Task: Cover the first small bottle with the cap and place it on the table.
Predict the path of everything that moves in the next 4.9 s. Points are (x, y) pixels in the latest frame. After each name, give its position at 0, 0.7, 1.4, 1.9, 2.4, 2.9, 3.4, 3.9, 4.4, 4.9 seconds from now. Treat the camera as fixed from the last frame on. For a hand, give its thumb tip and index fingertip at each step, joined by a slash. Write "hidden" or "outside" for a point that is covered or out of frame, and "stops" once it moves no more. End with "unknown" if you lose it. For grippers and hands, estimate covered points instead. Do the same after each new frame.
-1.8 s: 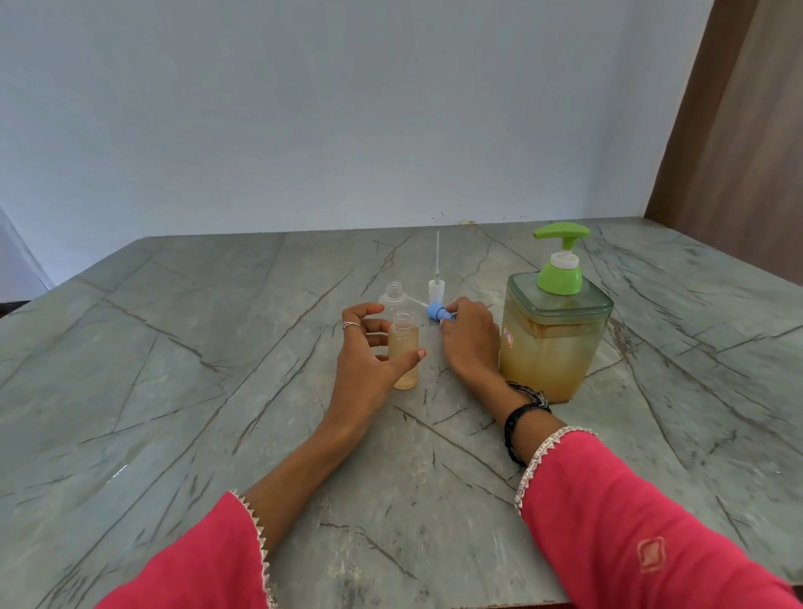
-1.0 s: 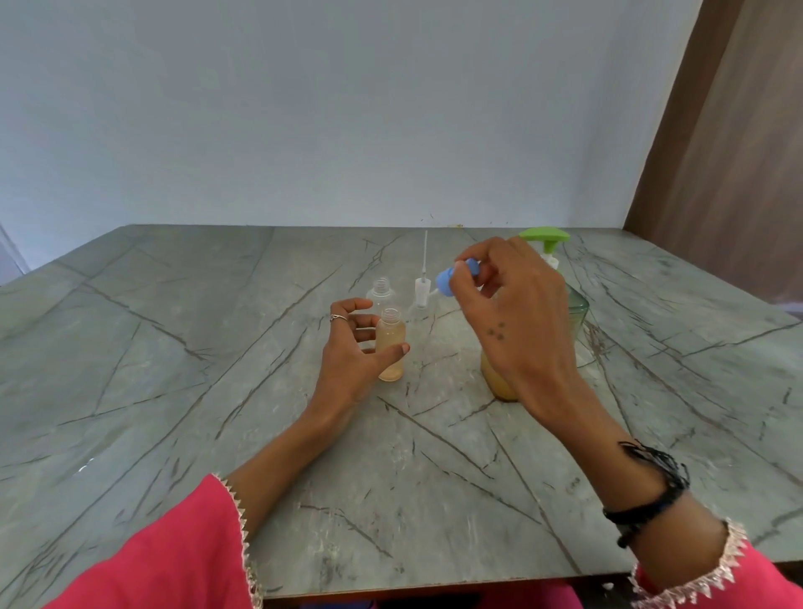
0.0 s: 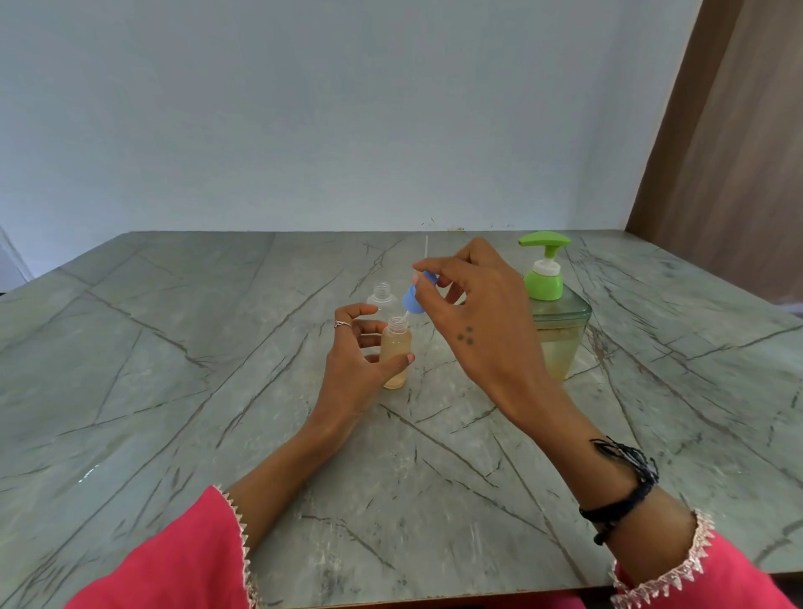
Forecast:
blue spray cap with dip tube: (418, 295) (397, 312) (401, 313) (410, 316) (422, 321) (401, 312) (404, 315) (413, 314) (407, 321) (406, 318)
small slim bottle of amber liquid: (397, 353) (397, 355) (399, 357) (406, 361) stops
left hand: (417, 347)/(376, 303) (417, 347)/(379, 302) (418, 345)/(386, 306) (423, 354)/(399, 314) (430, 358)/(405, 315) (422, 352)/(392, 313) (425, 354)/(393, 312) (427, 358)/(400, 312) (431, 357)/(392, 306) (429, 356)/(393, 308)
right hand: (419, 272)/(414, 263) (409, 312)/(391, 281) (400, 328)/(402, 297) (388, 335)/(425, 297) (390, 336)/(437, 287) (414, 312)/(444, 284) (423, 306)/(437, 291) (401, 326)/(423, 291) (403, 330)/(422, 291) (393, 332)/(414, 300)

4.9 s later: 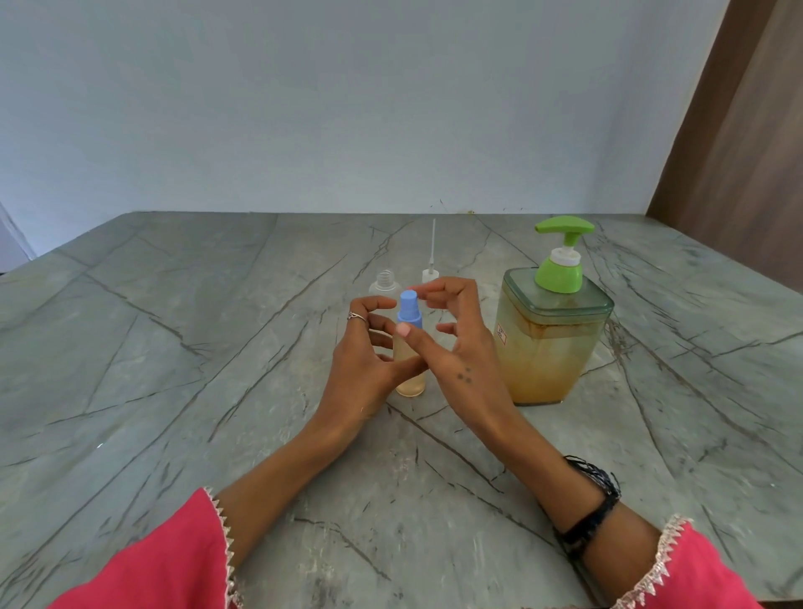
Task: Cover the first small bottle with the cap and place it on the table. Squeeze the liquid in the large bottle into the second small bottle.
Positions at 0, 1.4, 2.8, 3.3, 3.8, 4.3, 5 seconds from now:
blue spray cap with dip tube: (409, 309) (419, 310) (390, 302) (348, 288) (338, 261) stops
small slim bottle of amber liquid: (409, 358) (412, 358) (390, 348) (353, 331) (342, 301) stops
small clear plastic bottle: (384, 290) (384, 290) (384, 290) (384, 290) (384, 290) (384, 290) (386, 307)
left hand: (434, 349)/(395, 297) (433, 347)/(424, 331) (409, 337)/(394, 312) (362, 344)/(343, 306) (341, 325)/(328, 312) (340, 325)/(336, 306) (392, 330)/(368, 275)
right hand: (394, 324)/(417, 290) (402, 321)/(448, 303) (385, 368)/(405, 328) (358, 350)/(368, 342) (350, 345)/(343, 316) (343, 352)/(344, 327) (382, 340)/(409, 288)

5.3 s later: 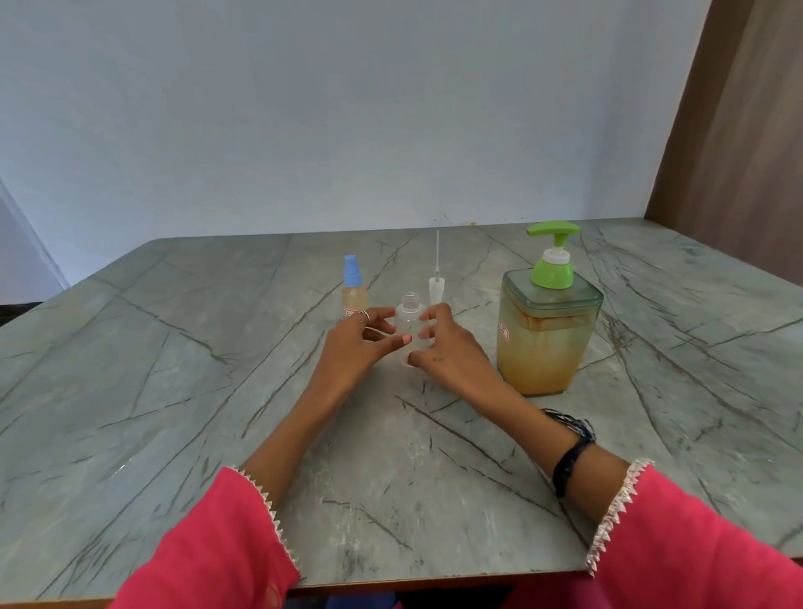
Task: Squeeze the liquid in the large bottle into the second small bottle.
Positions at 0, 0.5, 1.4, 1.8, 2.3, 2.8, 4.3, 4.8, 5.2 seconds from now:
small clear plastic bottle: (410, 325) (468, 365) (486, 346) (500, 280) (495, 252) (500, 249) (500, 261) stops
left hand: (410, 332)/(397, 304) (469, 374)/(454, 339) (494, 360)/(465, 326) (509, 287)/(487, 261) (501, 268)/(481, 241) (511, 263)/(496, 234) (510, 273)/(495, 248) stops
right hand: (405, 351)/(417, 313) (458, 382)/(467, 321) (551, 256)/(585, 209) (543, 248)/(545, 219) (542, 246)/(546, 220) (557, 239)/(549, 220) (538, 252)/(549, 228) stops

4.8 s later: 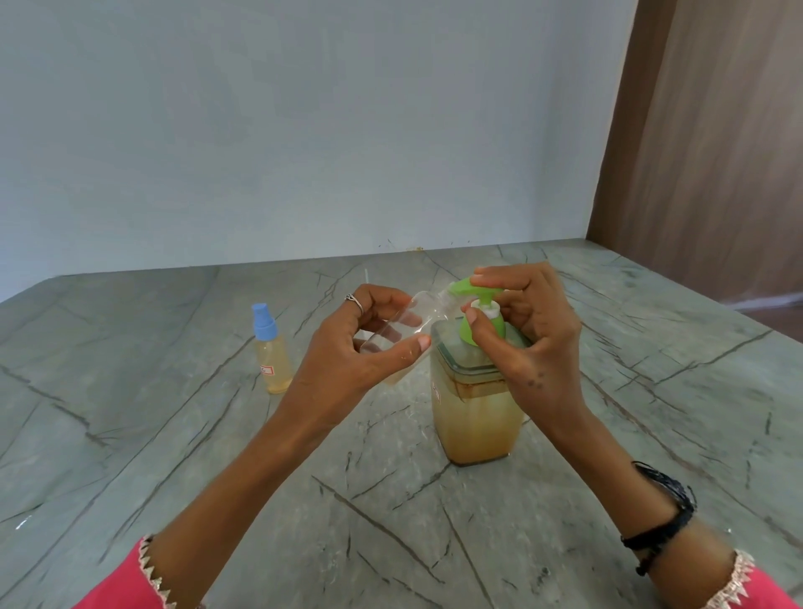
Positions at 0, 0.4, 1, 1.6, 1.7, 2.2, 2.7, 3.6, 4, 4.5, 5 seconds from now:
right hand: (470, 304)/(476, 278) (468, 303)/(471, 277) (470, 307)/(472, 269) (471, 303)/(473, 280) (469, 304)/(471, 275) (469, 302)/(470, 289) (469, 301)/(471, 282) (470, 301)/(469, 292) (470, 301)/(473, 277) (470, 297)/(473, 282) (448, 327)/(470, 270)

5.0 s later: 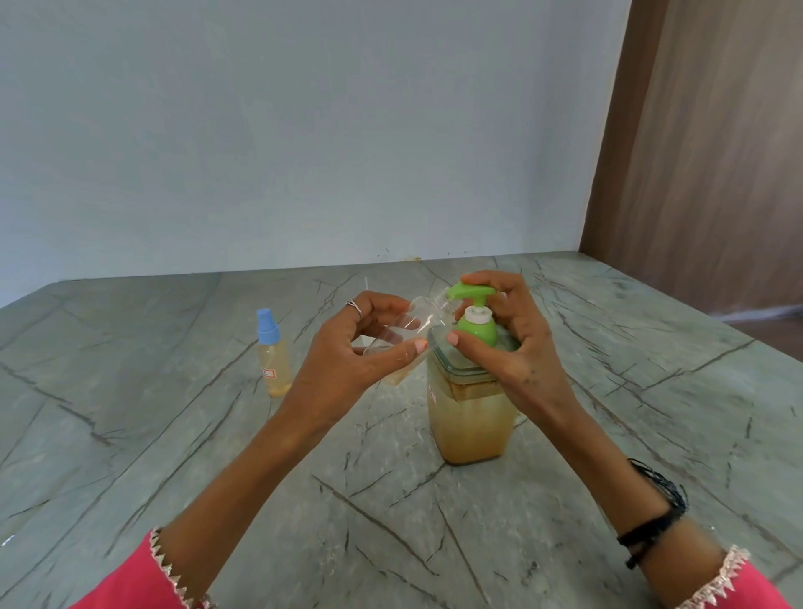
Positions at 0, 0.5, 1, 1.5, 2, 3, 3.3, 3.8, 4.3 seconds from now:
right hand: (443, 332)/(464, 279) (449, 327)/(470, 299) (449, 328)/(470, 292) (449, 329)/(466, 280) (449, 329)/(466, 285) (453, 328)/(465, 286) (454, 326)/(470, 304) (454, 324)/(467, 284) (454, 324)/(466, 279)

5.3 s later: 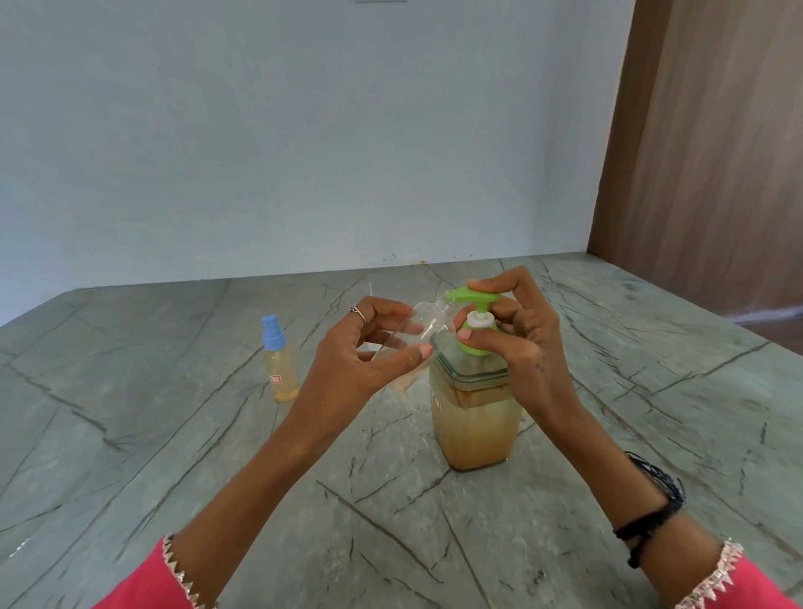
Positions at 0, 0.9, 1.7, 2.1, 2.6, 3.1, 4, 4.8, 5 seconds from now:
right hand: (458, 330)/(470, 292) (461, 271)/(445, 293) (463, 279)/(440, 300) (463, 278)/(453, 287) (472, 278)/(464, 287) (497, 289)/(470, 292) (457, 338)/(475, 279) (455, 334)/(469, 293) (456, 333)/(472, 302)

